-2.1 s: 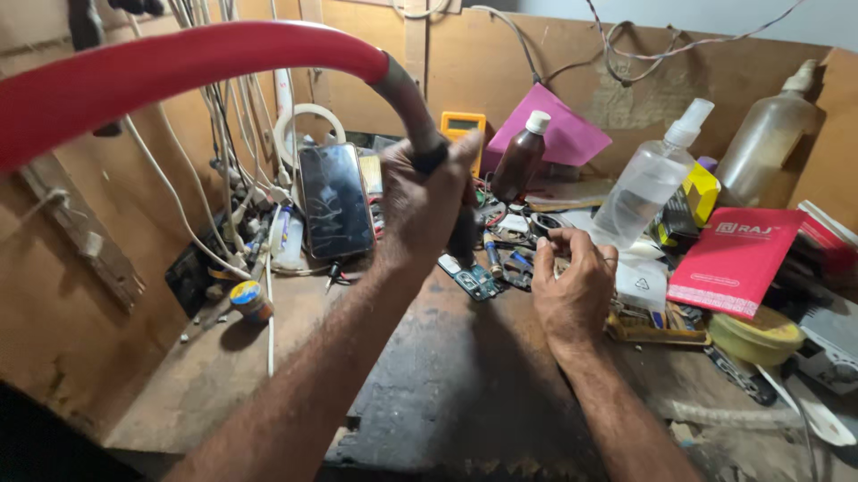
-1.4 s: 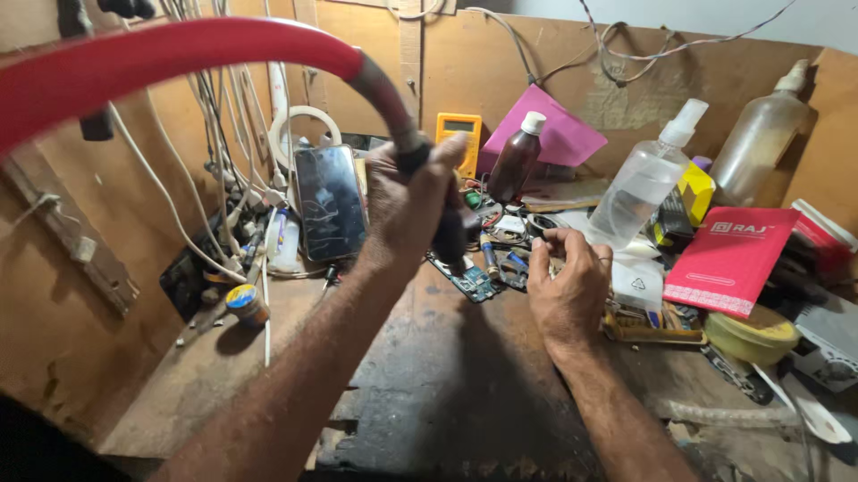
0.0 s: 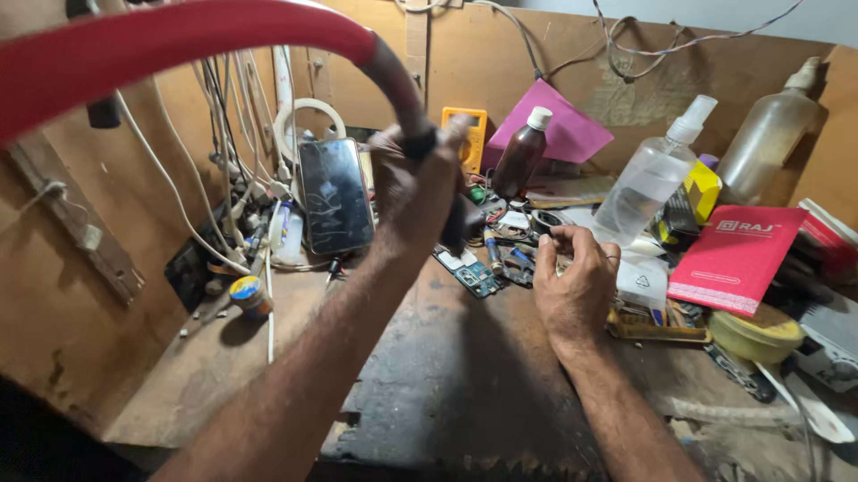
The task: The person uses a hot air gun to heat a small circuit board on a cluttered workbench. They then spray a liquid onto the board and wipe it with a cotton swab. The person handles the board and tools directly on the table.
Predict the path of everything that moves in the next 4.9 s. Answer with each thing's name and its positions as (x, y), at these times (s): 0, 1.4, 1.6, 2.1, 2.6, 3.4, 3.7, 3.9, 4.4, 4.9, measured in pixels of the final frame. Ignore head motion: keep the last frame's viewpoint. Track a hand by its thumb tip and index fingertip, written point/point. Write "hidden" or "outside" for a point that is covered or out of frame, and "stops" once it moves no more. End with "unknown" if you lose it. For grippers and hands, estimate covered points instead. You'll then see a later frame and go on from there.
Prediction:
black hot air gun with red hose: (440, 190) (431, 186) (440, 192) (453, 208) (437, 211) (440, 208) (453, 208) (439, 199) stops
left hand: (453, 123)/(451, 161) (456, 125)/(454, 173) (456, 121)/(454, 163) (466, 131)/(460, 172) (452, 140)/(448, 179) (468, 130)/(461, 169) (474, 132)/(467, 172) (471, 130)/(463, 168) (462, 132)/(460, 172) (465, 134)/(461, 173)

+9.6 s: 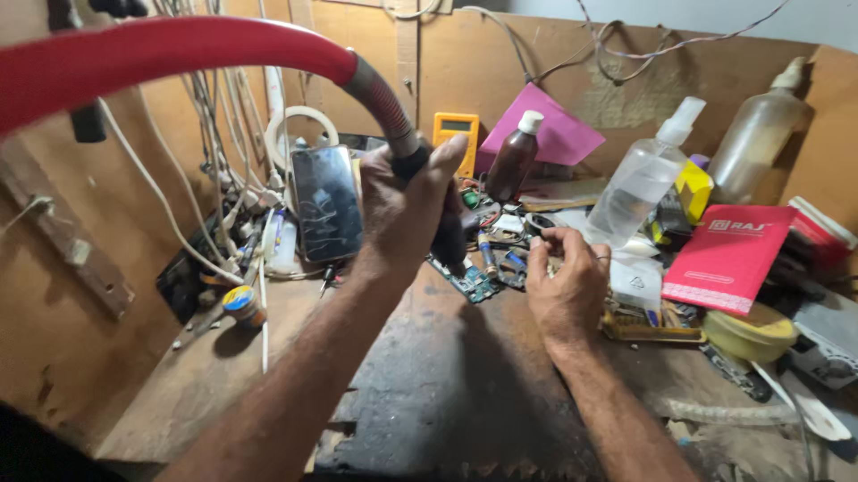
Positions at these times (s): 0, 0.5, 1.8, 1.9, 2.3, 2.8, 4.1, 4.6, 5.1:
black hot air gun with red hose: (436, 209) (429, 208) (422, 211) (438, 208) (417, 203) (420, 195) (424, 193) (434, 188) (439, 191)

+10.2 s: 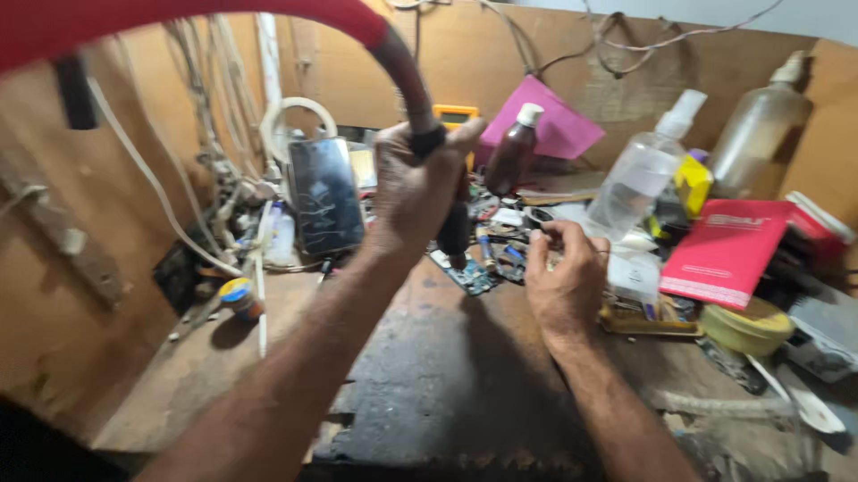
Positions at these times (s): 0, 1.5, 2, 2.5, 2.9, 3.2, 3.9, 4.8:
black hot air gun with red hose: (445, 193) (444, 191) (451, 185) (439, 185) (433, 183) (463, 235) (528, 250) hidden
left hand: (468, 114)/(460, 155) (455, 108)/(448, 148) (463, 107)/(463, 140) (454, 111)/(447, 156) (469, 147)/(455, 171) (502, 229)/(438, 200) (396, 335)/(409, 282) outside
right hand: (536, 231)/(548, 228) (537, 231)/(548, 228) (541, 232)/(552, 228) (543, 232)/(553, 229) (566, 202)/(572, 204) (524, 265)/(477, 284) (491, 312)/(480, 316) (130, 460)/(144, 391)

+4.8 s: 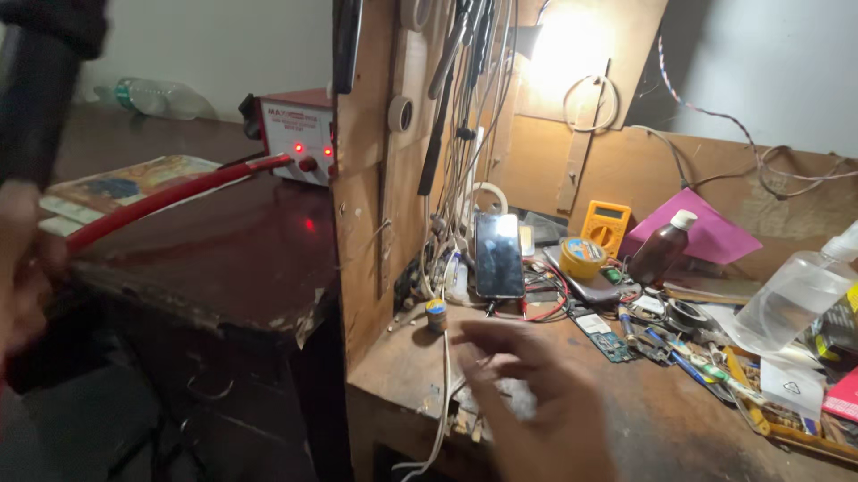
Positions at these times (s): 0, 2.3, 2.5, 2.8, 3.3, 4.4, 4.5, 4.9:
small blue-green circuit board: (603, 337) (603, 337) (603, 337) (603, 337) (613, 322) (601, 323) stops
right hand: (465, 357)/(467, 328) (607, 342)/(612, 335) (610, 346)/(617, 343) (633, 334)/(641, 330) (628, 322)/(648, 307) (643, 325)/(654, 317) (642, 324)/(652, 316) (634, 330)/(651, 315)

